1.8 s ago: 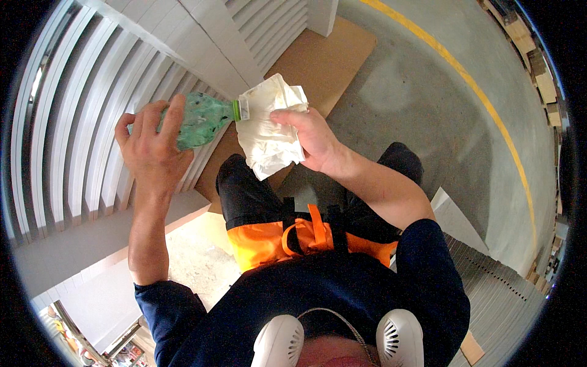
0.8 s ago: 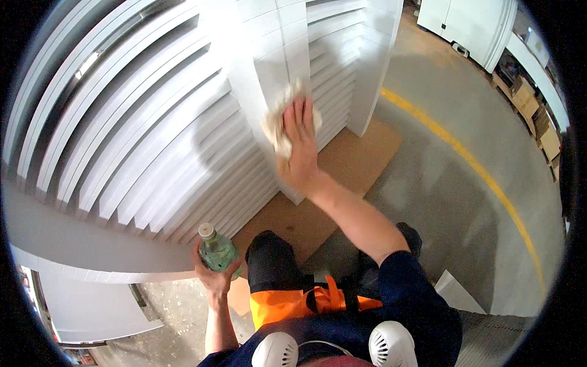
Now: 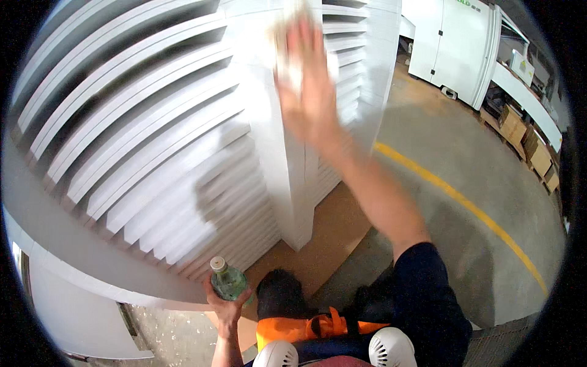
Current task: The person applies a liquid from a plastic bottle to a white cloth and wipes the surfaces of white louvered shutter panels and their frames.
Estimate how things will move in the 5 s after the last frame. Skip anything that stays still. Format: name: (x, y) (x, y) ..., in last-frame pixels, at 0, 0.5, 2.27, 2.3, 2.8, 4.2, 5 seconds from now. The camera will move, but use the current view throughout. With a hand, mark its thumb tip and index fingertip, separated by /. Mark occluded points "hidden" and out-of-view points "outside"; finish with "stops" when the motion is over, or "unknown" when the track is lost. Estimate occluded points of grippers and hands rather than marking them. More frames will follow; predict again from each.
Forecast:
green plastic bottle: (227, 282) (230, 281) (215, 305) (216, 305) (213, 314) (219, 330) (220, 326)
white cloth: (301, 55) outside outside outside outside (302, 162) (293, 154)
left hand: (248, 290)/(214, 271) (249, 294)/(213, 274) (233, 315)/(198, 297) (233, 315)/(199, 297) (234, 323)/(197, 304) (243, 336)/(206, 322) (243, 333)/(204, 317)
right hand: (278, 75)/(294, 25) outside outside outside (274, 33)/(255, 6) (302, 192)/(284, 171) (294, 176)/(282, 159)

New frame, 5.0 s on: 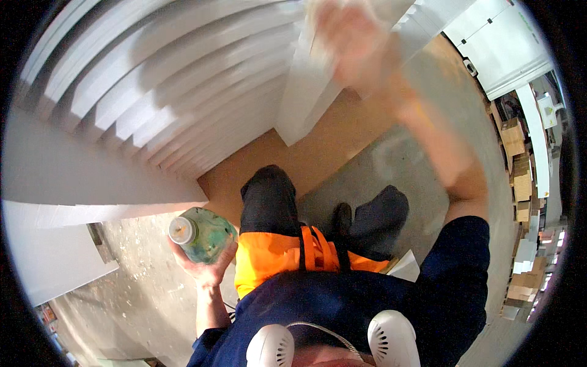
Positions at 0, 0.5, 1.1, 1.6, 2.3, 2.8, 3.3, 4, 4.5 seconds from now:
green plastic bottle: (202, 235) (197, 239) (200, 239) (194, 257) (202, 221) (204, 207) (205, 205) (456, 54) hidden
white cloth: (343, 32) (317, 95) (311, 94) (291, 132) (357, 16) (306, 82) (308, 101) (495, 78) hidden
left hand: (230, 245)/(181, 222) (228, 248)/(176, 223) (229, 249)/(180, 229) (221, 261)/(171, 244) (230, 232)/(176, 201) (226, 222)/(176, 181) (231, 221)/(170, 183) (484, 146)/outside unknown
right hand: (334, 55)/(328, 32) (315, 100)/(303, 78) (305, 111)/(299, 88) (287, 143)/(281, 128) (317, 35)/(369, 10) (285, 100)/(322, 81) (287, 109)/(314, 94) (517, 93)/(478, 62) unknown

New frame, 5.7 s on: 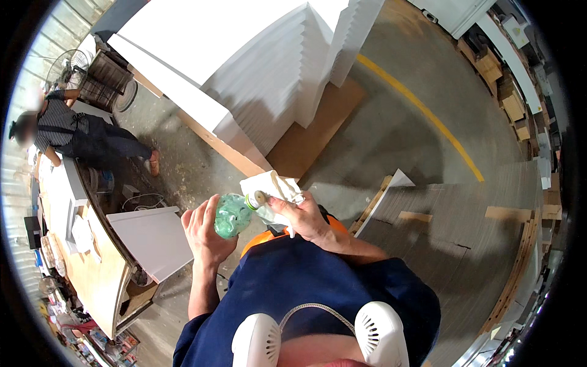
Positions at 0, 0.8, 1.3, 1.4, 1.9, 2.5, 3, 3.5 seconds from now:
green plastic bottle: (235, 213) (246, 211) (233, 219) (238, 226) (279, 253) (295, 262) (288, 263) (288, 265)
white cloth: (275, 195) (289, 198) (267, 219) (271, 224) (322, 253) (333, 264) (322, 264) (322, 266)
left hand: (230, 225)/(216, 197) (239, 223)/(232, 191) (228, 235)/(224, 201) (243, 242)/(236, 204) (243, 231)/(254, 171) (213, 117)/(241, 97) (218, 108)/(240, 98) (211, 118)/(237, 98)
right hand: (273, 198)/(264, 195) (287, 207)/(279, 198) (248, 235)/(256, 216) (248, 239)/(256, 219) (293, 262)/(312, 246) (303, 269)/(325, 254) (296, 269)/(316, 251) (296, 271)/(314, 256)

